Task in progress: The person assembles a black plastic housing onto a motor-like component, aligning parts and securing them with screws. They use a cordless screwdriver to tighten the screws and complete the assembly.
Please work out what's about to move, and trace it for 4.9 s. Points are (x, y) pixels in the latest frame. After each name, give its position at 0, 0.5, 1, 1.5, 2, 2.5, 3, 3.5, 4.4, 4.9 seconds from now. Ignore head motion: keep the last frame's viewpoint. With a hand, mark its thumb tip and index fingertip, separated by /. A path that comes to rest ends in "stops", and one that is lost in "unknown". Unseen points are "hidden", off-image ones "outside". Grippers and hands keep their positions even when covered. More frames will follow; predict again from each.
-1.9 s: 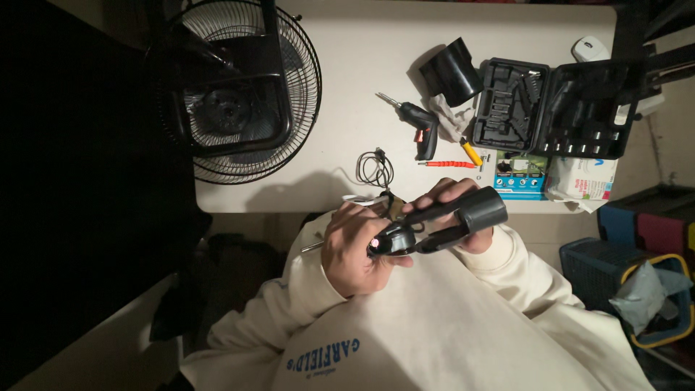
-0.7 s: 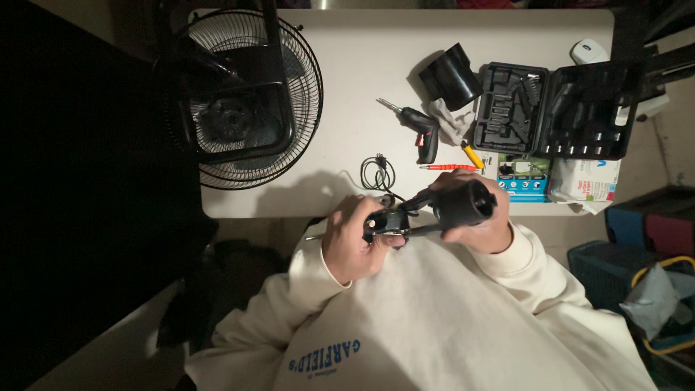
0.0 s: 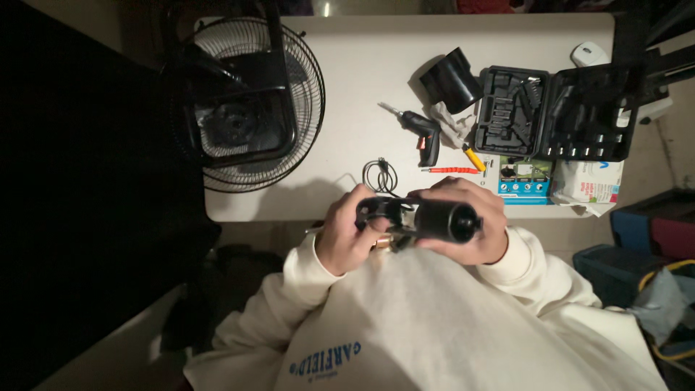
black plastic neck housing: (434, 219) (445, 221) (442, 217) (444, 220) (442, 231) (445, 229) (447, 242) (445, 246) (439, 226) (438, 224)
fan motor with black pivot and cord: (386, 236) (388, 228) (383, 212) (382, 211) (374, 213) (372, 218) (374, 222) (375, 226) (378, 213) (383, 222)
left hand: (389, 220)/(373, 209) (394, 232)/(384, 206) (398, 239)/(389, 206) (402, 244)/(390, 220) (395, 247)/(387, 214) (393, 243)/(384, 218) (391, 249)/(388, 224) (390, 250)/(389, 232) (394, 240)/(372, 215) (397, 242)/(380, 206)
right hand: (416, 242)/(429, 191) (424, 247)/(434, 196) (432, 250)/(430, 197) (435, 254)/(429, 201) (427, 258)/(431, 207) (430, 264)/(431, 206) (436, 274)/(436, 220) (437, 276)/(432, 223) (434, 260)/(430, 203) (433, 261)/(423, 207)

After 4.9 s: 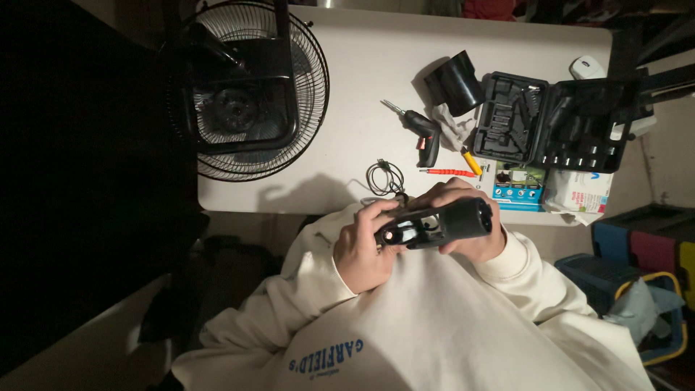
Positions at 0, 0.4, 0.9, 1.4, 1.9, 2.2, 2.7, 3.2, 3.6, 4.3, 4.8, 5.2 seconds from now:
black plastic neck housing: (447, 222) (446, 211) (436, 160) (428, 149) (420, 155) (421, 153) (415, 156) (413, 163) (410, 164) (409, 163) (407, 153) (399, 161)
fan motor with black pivot and cord: (391, 217) (394, 222) (406, 238) (408, 229) (406, 232) (406, 230) (406, 233) (406, 236) (403, 234) (402, 233) (401, 226) (399, 225)
left hand: (404, 238)/(389, 201) (404, 235)/(390, 191) (412, 201)/(414, 184) (396, 185)/(403, 173) (393, 188)/(403, 172) (390, 190)/(400, 179) (389, 190)/(395, 178) (385, 196)/(392, 176) (383, 196)/(392, 177) (383, 193)/(393, 183) (389, 189)/(382, 177) (378, 181)/(383, 166)
right hand: (441, 258)/(433, 204) (442, 245)/(433, 191) (429, 168)/(442, 119) (430, 139)/(427, 110) (418, 149)/(416, 117) (422, 145)/(418, 116) (416, 148)/(416, 118) (411, 159)/(405, 131) (407, 162)/(402, 131) (405, 163)/(402, 132) (411, 157)/(404, 115) (426, 163)/(397, 161)

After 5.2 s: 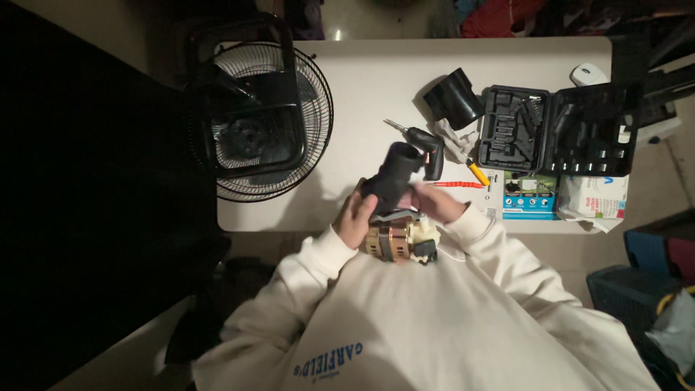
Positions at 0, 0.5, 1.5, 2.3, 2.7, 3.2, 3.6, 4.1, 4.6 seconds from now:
black plastic neck housing: (393, 177) (371, 156) (368, 161) (393, 181) (392, 177) (398, 180) stops
fan motor with black pivot and cord: (399, 239) (401, 222) (405, 250) (400, 271) (403, 266) (404, 265) (403, 265) (408, 264) (407, 261)
left hand: (373, 197)/(379, 183) (353, 169)/(377, 155) (384, 190)/(371, 163) (400, 207)/(393, 176) (398, 203)/(391, 173) (409, 216)/(395, 174) (407, 218)/(397, 179) (413, 217)/(409, 178) (409, 215)/(402, 178)
right hand: (420, 178)/(394, 177) (420, 206)/(386, 185) (424, 226)/(389, 212) (418, 224)/(417, 177) (420, 218)/(416, 205) (429, 199)/(429, 190) (432, 204)/(431, 193) (424, 211)/(416, 147) (433, 198)/(439, 191)

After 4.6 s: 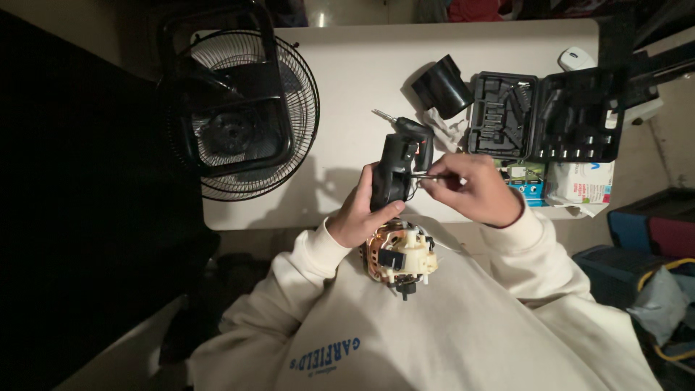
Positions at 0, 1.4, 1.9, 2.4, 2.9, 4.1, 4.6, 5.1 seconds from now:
black plastic neck housing: (392, 171) (391, 173) (388, 174) (395, 172) (404, 173) (415, 177) stops
fan motor with black pivot and cord: (401, 252) (401, 257) (398, 256) (401, 257) (404, 259) (410, 262) stops
left hand: (401, 205)/(393, 167) (400, 200)/(378, 151) (398, 205)/(381, 166) (404, 208)/(389, 173) (406, 211)/(412, 197) (421, 209)/(407, 180) (421, 212)/(405, 186) (422, 209)/(401, 181)
right hand: (425, 187)/(431, 179) (411, 191)/(399, 142) (411, 190)/(393, 136) (415, 173)/(397, 129) (404, 155)/(393, 143) (426, 148)/(410, 142) (432, 154)/(421, 146) (425, 143)/(410, 143)

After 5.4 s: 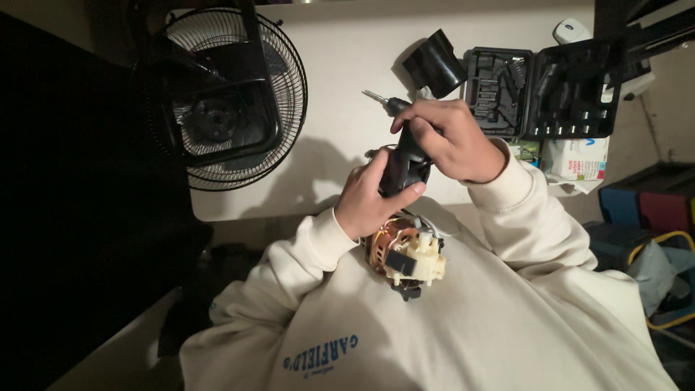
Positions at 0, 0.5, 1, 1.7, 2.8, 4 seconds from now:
black plastic neck housing: (407, 161) (407, 161) (408, 168) (400, 174) (404, 169) (401, 169)
left hand: (421, 188)/(401, 167) (420, 190)/(400, 175) (418, 194)/(399, 177) (416, 196)/(398, 169) (412, 205)/(404, 165) (414, 205)/(401, 165)
right hand: (417, 121)/(402, 125) (419, 123)/(405, 129) (419, 130)/(410, 132) (412, 146)/(401, 144) (412, 129)/(401, 140) (403, 130)/(393, 142)

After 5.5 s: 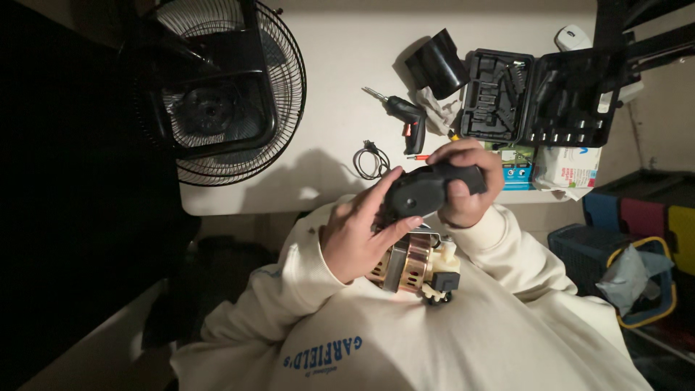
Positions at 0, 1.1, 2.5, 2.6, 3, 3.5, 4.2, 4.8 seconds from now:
black plastic neck housing: (430, 189) (421, 183) (415, 177) (414, 175) (416, 170) (409, 170) (423, 176) (428, 174)
fan motor with black pivot and cord: (413, 263) (411, 261) (413, 250) (415, 246) (417, 241) stops
left hand: (416, 220)/(398, 167) (414, 221)/(396, 166) (421, 205)/(398, 156) (422, 210)/(388, 158) (413, 207)/(386, 169) (406, 210)/(382, 161) (386, 181)/(392, 153) (393, 181)/(396, 161)
right hand: (453, 187)/(459, 157) (461, 154)/(437, 149) (442, 146)/(416, 148) (444, 139)/(418, 142) (444, 133)/(420, 136) (424, 129)/(404, 139) (462, 143)/(436, 142) (470, 139)/(441, 138)

